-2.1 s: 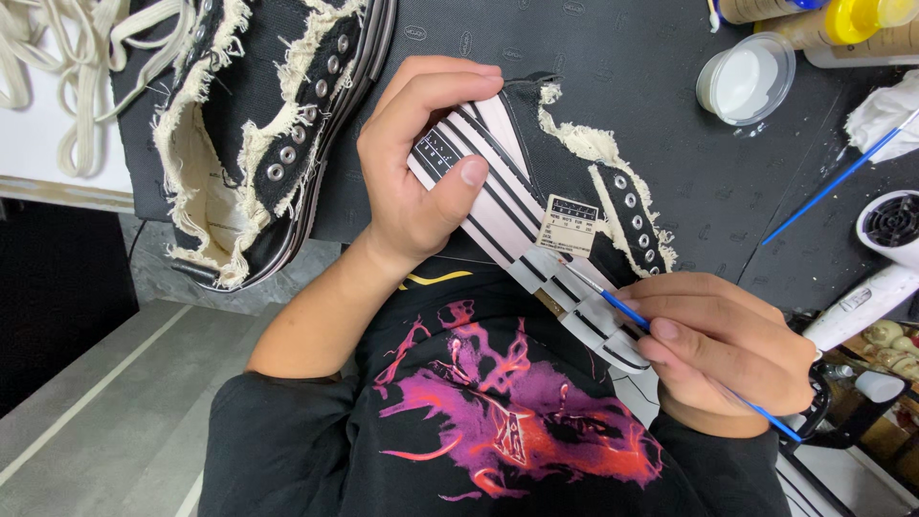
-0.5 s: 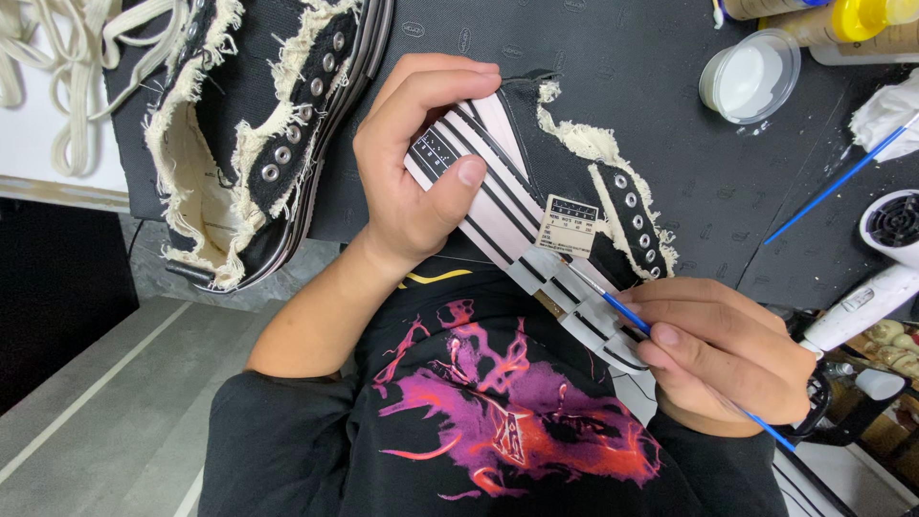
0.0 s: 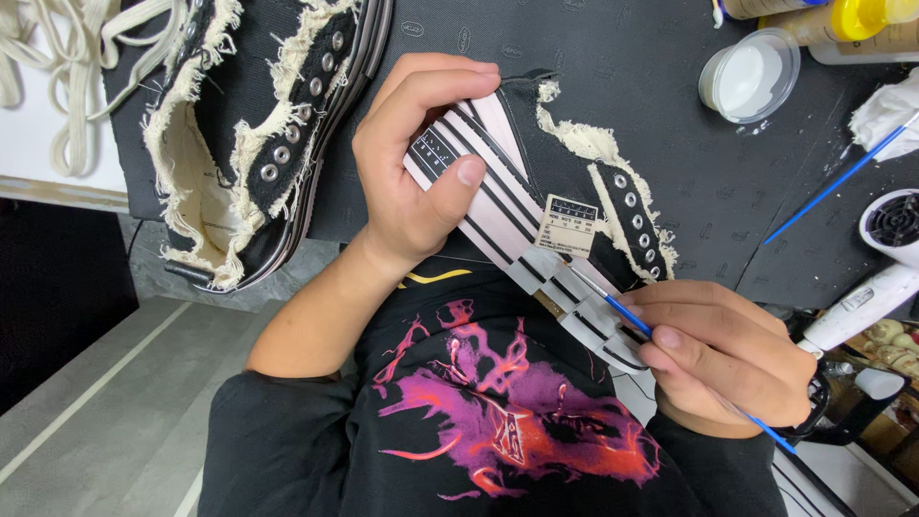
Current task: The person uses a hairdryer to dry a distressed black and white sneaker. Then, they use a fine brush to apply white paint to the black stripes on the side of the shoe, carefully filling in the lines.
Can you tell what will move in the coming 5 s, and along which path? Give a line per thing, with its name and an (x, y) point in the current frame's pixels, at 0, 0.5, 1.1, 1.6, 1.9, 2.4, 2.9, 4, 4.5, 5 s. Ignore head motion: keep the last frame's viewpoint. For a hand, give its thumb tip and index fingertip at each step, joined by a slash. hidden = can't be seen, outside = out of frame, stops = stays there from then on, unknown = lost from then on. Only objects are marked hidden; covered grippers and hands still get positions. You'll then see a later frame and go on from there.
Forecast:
black and white frayed sneaker: (541, 228) (540, 230) (541, 229) (540, 227) (539, 227) (540, 228) (542, 227) (538, 231) (567, 236) (566, 234)
fine blue paintbrush: (675, 353) (673, 354) (674, 355) (675, 357) (681, 365) (680, 363) (689, 355) (688, 366) (710, 371) (709, 361)
left hand: (480, 165)/(482, 88) (483, 166)/(482, 85) (482, 162)/(481, 90) (481, 160)/(481, 85) (477, 161)/(479, 84) (478, 163)/(480, 85) (480, 164)/(481, 89) (472, 163)/(472, 92) (480, 154)/(492, 73) (482, 147)/(495, 66)
right hand: (629, 342)/(655, 319) (627, 342)/(655, 321) (631, 343)/(658, 323) (635, 346)/(661, 325) (641, 355)/(661, 328) (637, 354)/(656, 328) (652, 345)/(670, 323) (647, 340)/(671, 332) (669, 346)/(685, 345) (673, 341)/(685, 333)

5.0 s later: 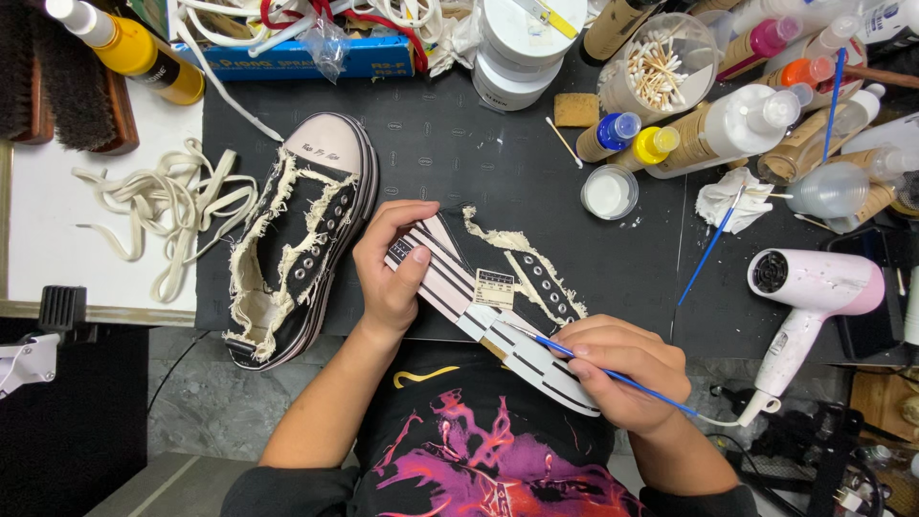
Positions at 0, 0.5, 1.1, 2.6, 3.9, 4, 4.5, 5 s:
fine blue paintbrush: (597, 368) (601, 368) (595, 363) (595, 368) (594, 366) (595, 368) (600, 364) (741, 284)
right hand: (573, 359)/(575, 349) (572, 358)/(579, 346) (571, 354)/(574, 345) (568, 354)/(580, 349) (565, 354)/(574, 348) (566, 355)/(574, 349) (578, 355)/(579, 347) (749, 264)/(738, 266)

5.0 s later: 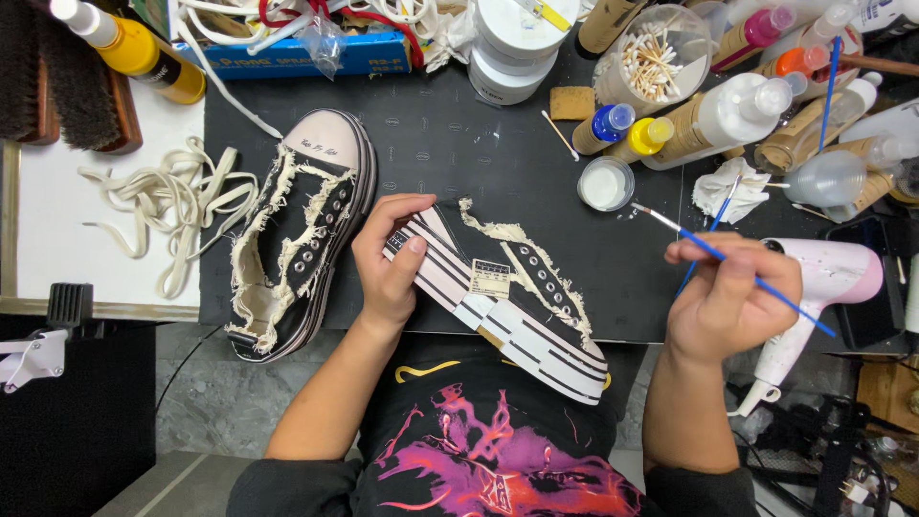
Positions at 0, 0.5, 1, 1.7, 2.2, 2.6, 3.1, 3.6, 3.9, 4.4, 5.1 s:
black and white frayed sneaker: (491, 294) (500, 295) (497, 294) (479, 290) (473, 290) stops
fine blue paintbrush: (732, 269) (682, 214) (683, 217) (609, 305) (593, 308) (597, 314) stops
right hand: (740, 248)/(730, 251) (670, 179)/(667, 197) (669, 183)/(665, 201) (611, 301)/(593, 306) (592, 308)/(580, 309) (592, 311)/(584, 313) (594, 311)/(586, 312) (600, 310)/(589, 310) stops

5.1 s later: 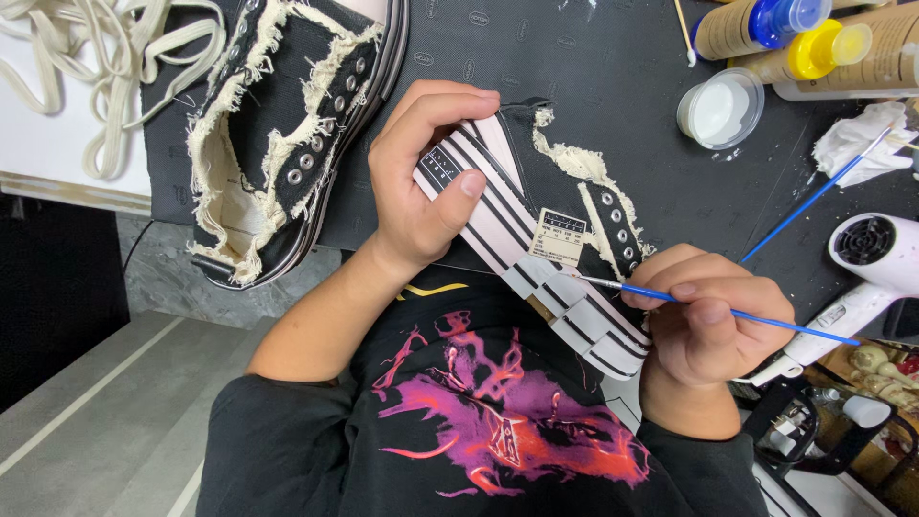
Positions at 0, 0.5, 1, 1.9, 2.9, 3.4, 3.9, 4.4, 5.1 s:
black and white frayed sneaker: (538, 243) (539, 242) (538, 241) (538, 241) (541, 240) (547, 245) (562, 249) stops
fine blue paintbrush: (707, 307) (706, 310) (703, 313) (704, 313) (706, 310) (708, 310) (731, 312) (856, 285) (898, 212)
left hand: (483, 176)/(486, 106) (482, 175)/(484, 108) (480, 175)/(484, 103) (482, 174)/(486, 103) (483, 173)/(486, 101) (484, 168)/(491, 97) (490, 162)/(502, 89) (489, 154)/(505, 81) (488, 147)/(505, 81)
right hand: (712, 306)/(690, 288) (705, 309)/(678, 298) (704, 313)/(678, 298) (704, 315)/(676, 299) (709, 303)/(682, 288) (704, 310)/(682, 291) (721, 302)/(697, 292) (884, 277)/(843, 262) outside

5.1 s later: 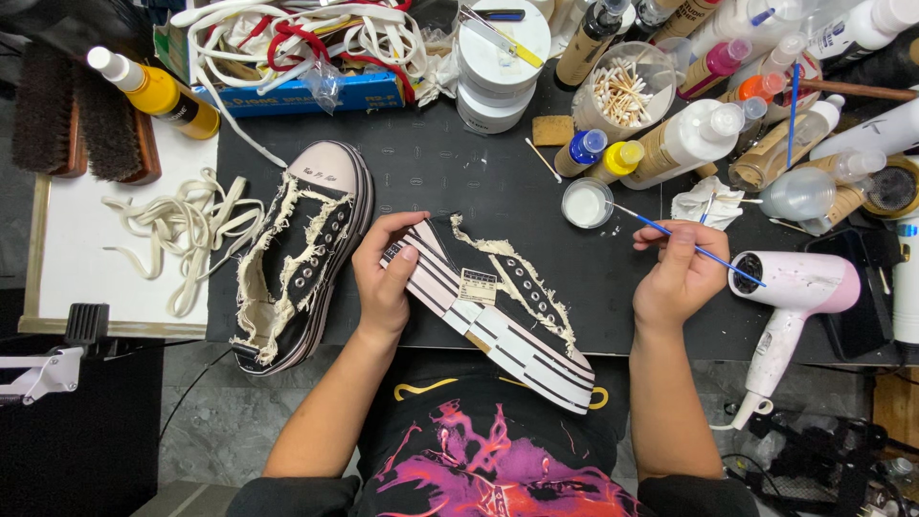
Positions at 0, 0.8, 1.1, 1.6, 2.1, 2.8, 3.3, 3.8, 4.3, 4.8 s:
black and white frayed sneaker: (481, 303) (486, 305) (486, 304) (488, 308) (489, 309) (461, 309) stops
fine blue paintbrush: (681, 241) (677, 241) (671, 240) (666, 239) (645, 239) (635, 291) (565, 323) (553, 324) (549, 328) (547, 331)
left hand: (412, 250)/(422, 218) (415, 251)/(425, 219) (415, 251)/(425, 219) (416, 254)/(425, 221) (415, 257)/(425, 224) (402, 267)/(408, 233) (408, 275)/(406, 238) stops
right hand: (692, 217)/(681, 216) (672, 212)/(664, 215) (664, 209)/(655, 215) (657, 207)/(649, 217) (629, 204)/(622, 213) (648, 276)/(631, 289) (563, 321)/(551, 325) (543, 327)/(540, 328) (534, 328)/(534, 330) (533, 329)/(529, 327)

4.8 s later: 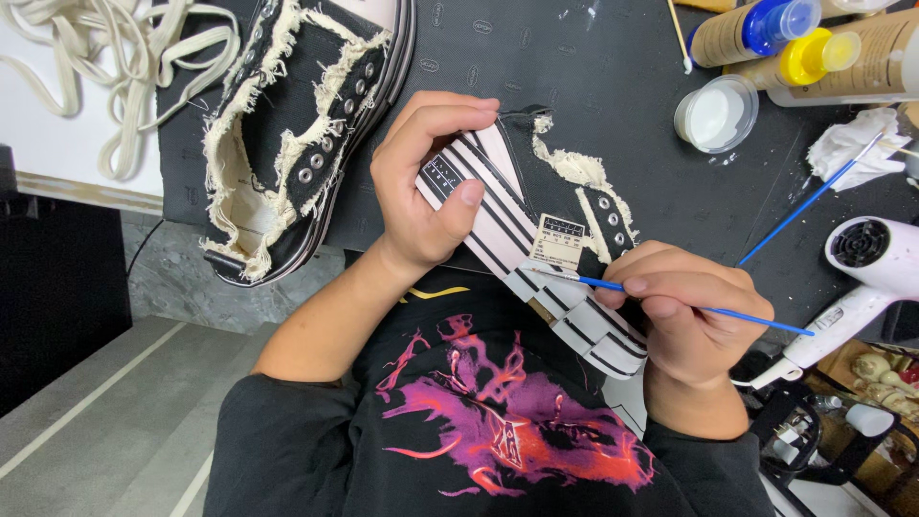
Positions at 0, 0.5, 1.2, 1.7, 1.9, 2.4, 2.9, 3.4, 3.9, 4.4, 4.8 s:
black and white frayed sneaker: (538, 246) (551, 256) (556, 259) (559, 263) (560, 262) (546, 263) (537, 258) stops
fine blue paintbrush: (668, 302) (674, 304) (677, 303) (680, 310) (681, 310) (679, 315) (666, 320) (663, 322) (665, 322) (674, 321) (685, 323)
right hand: (653, 299)/(634, 284) (656, 300)/(633, 286) (654, 299)/(633, 286) (661, 305)/(637, 291) (661, 307)/(638, 292) (653, 308)/(634, 294) (645, 315)/(629, 297) (639, 322)/(628, 302) (642, 323)/(629, 302) (654, 321)/(635, 302) (667, 319)/(645, 305)

